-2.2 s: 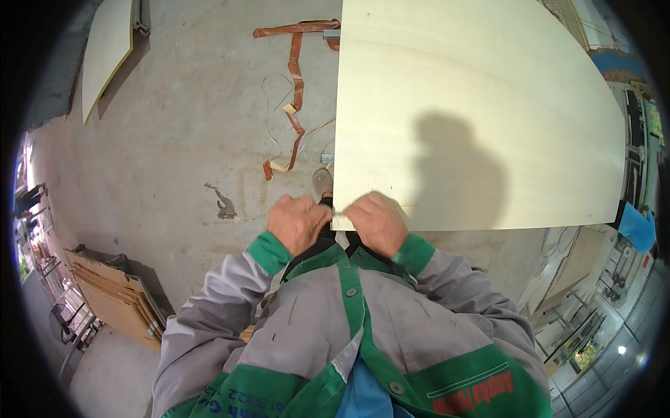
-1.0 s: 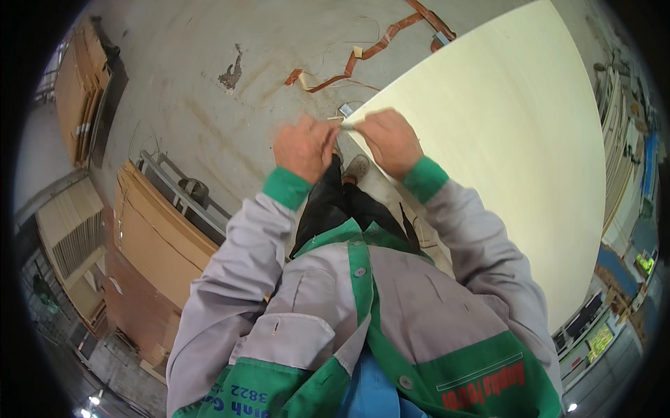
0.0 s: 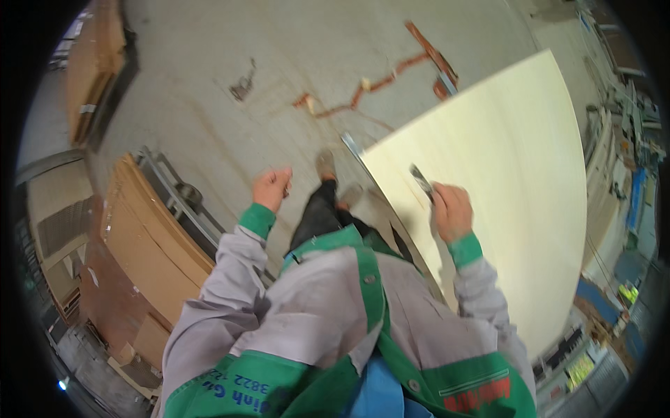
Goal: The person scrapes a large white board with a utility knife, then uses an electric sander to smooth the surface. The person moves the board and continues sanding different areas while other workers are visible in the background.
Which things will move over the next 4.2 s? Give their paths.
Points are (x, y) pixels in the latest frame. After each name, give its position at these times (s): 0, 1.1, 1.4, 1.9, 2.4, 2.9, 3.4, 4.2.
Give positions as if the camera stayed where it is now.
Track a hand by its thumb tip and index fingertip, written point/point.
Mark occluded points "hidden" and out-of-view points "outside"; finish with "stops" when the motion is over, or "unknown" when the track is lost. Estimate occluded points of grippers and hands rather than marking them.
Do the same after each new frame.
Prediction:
green utility knife: hidden hidden hidden hidden (374, 69) (463, 54) (328, 57) (370, 84)
left hand: (290, 174)/(291, 179) (193, 158)/(193, 165) (258, 120)/(259, 126) (312, 38)/(305, 45) outside (440, 18)/(420, 25) (403, 117)/(401, 144) (354, 172)/(352, 180)
right hand: (436, 198)/(435, 190) (329, 170)/(338, 162) (325, 149)/(334, 139) (322, 88)/(335, 83) (383, 89)/(377, 86) (454, 39)/(459, 43) (327, 45)/(341, 49) (390, 82)/(382, 83)

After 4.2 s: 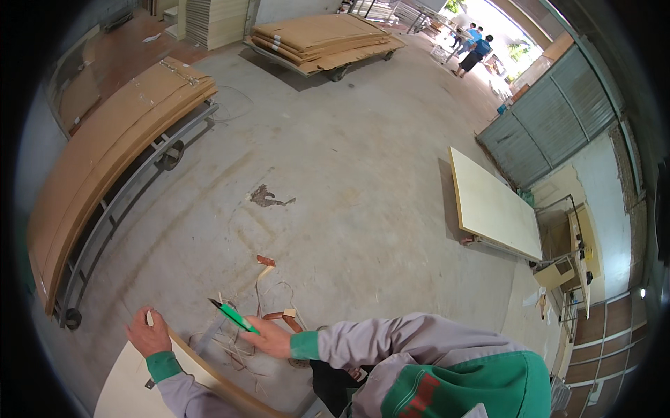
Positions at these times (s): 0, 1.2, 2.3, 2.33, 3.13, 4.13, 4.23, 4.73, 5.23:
green utility knife: (234, 317) (185, 317) (260, 349) (262, 347) (183, 323) (190, 326) (194, 321) (186, 322) (186, 322)
left hand: (152, 311)/(149, 311) (140, 315)/(149, 312) (143, 320)/(149, 314) (145, 321)/(150, 315) (140, 319)/(148, 313) stops
right hand: (242, 335)/(243, 327) (181, 333)/(190, 325) (254, 358)/(258, 353) (261, 359)/(265, 355) (185, 337)/(188, 329) (193, 336)/(195, 331) (194, 334)/(197, 329) (187, 333)/(190, 328) (204, 345)/(205, 339)

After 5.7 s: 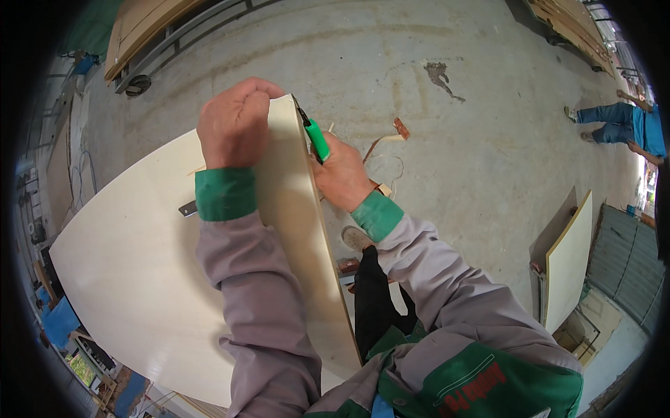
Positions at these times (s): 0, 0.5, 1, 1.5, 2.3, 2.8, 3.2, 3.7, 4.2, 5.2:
flat metal scraper blade: (189, 208) (189, 208) (189, 208) (189, 208) (189, 208) (189, 208) (189, 208) (189, 208) (224, 208) (315, 221)
green utility knife: (316, 139) (327, 194) (388, 180) (427, 210) (517, 201) (575, 211) hidden hidden hidden hidden
left hand: (256, 99)/(274, 98) (261, 94)/(272, 91) (285, 102)/(271, 104) (286, 97)/(276, 103) (290, 138)/(255, 94) (315, 199)/(265, 172) (340, 220)/(283, 203) (254, 238)/(210, 240) (225, 211)/(213, 199) (307, 206)/(317, 200)
right hand: (305, 155)/(311, 150) (323, 209)/(330, 204) (389, 191)/(396, 195) (429, 226)/(434, 224) (515, 220)/(514, 209) (583, 207)/(578, 205) (510, 243)/(504, 238) (479, 185)/(477, 184) (445, 186)/(445, 186) (410, 191)/(387, 181)

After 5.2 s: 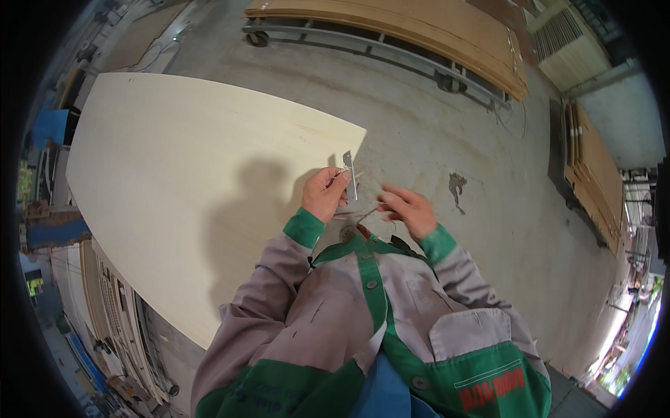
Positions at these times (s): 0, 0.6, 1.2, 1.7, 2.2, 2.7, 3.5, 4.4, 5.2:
flat metal scraper blade: (350, 175) (401, 173) (367, 129) (356, 146) (408, 138) (363, 125) (382, 146) (350, 158) (323, 210)
left hand: (345, 174)/(347, 178) (370, 160)/(365, 127) (359, 129)/(358, 126) (346, 149)/(342, 148) (358, 159)/(348, 129) (355, 135)/(349, 127) (359, 130)/(354, 130) (341, 158)/(340, 158) (311, 204)/(308, 202)
right hand: (390, 195)/(381, 191) (401, 188)/(398, 186) (375, 132)/(374, 130) (364, 155)/(361, 150) (409, 154)/(408, 152) (371, 126)/(369, 124) (379, 147)/(376, 153) (363, 166)/(356, 161) (335, 209)/(332, 196)

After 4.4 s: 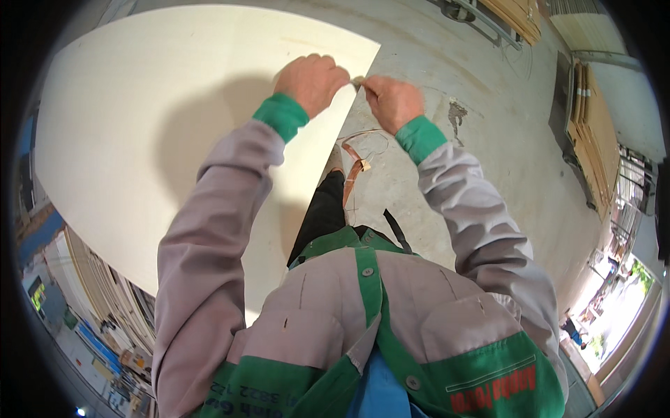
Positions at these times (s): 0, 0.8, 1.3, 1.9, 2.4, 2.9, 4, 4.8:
flat metal scraper blade: (356, 82) (319, 139) (271, 294) (265, 331) (265, 341) (252, 330) (303, 241) (253, 285)
left hand: (341, 81)/(340, 80) (302, 142)/(297, 139) (259, 297)/(261, 295) (256, 330)/(257, 328) (261, 343)/(260, 340) (253, 334)/(252, 333) (227, 308)/(240, 291) (264, 306)/(278, 298)
right hand: (370, 91)/(361, 84) (333, 146)/(329, 129) (280, 298)/(277, 295) (276, 335)/(274, 334) (271, 341)/(269, 339) (258, 328)/(248, 328) (318, 252)/(317, 247) (266, 286)/(264, 284)

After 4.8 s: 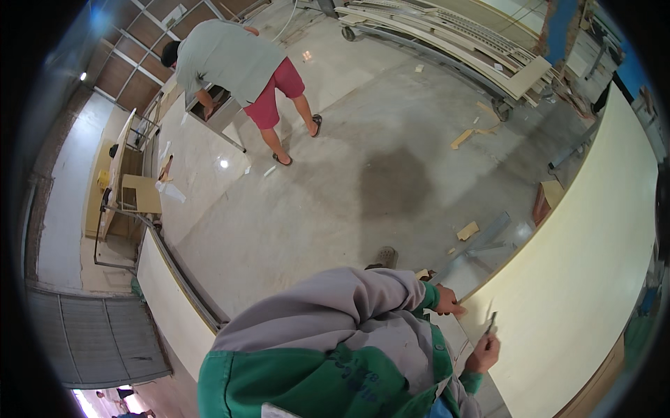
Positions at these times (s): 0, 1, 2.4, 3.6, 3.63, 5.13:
flat metal scraper blade: (491, 324) hidden (473, 241) (566, 181) (571, 174) (545, 213)
left hand: (465, 312)/(447, 312) (436, 161)/(432, 166) (494, 240)/(496, 243) (572, 178)/(571, 180) (574, 176)/(573, 178) (551, 217)/(551, 218)
right hand: (486, 338)/(486, 335) (527, 279)/(528, 286) (468, 236)/(468, 239) (562, 176)/(561, 177) (563, 173)/(562, 173) (542, 206)/(543, 210)

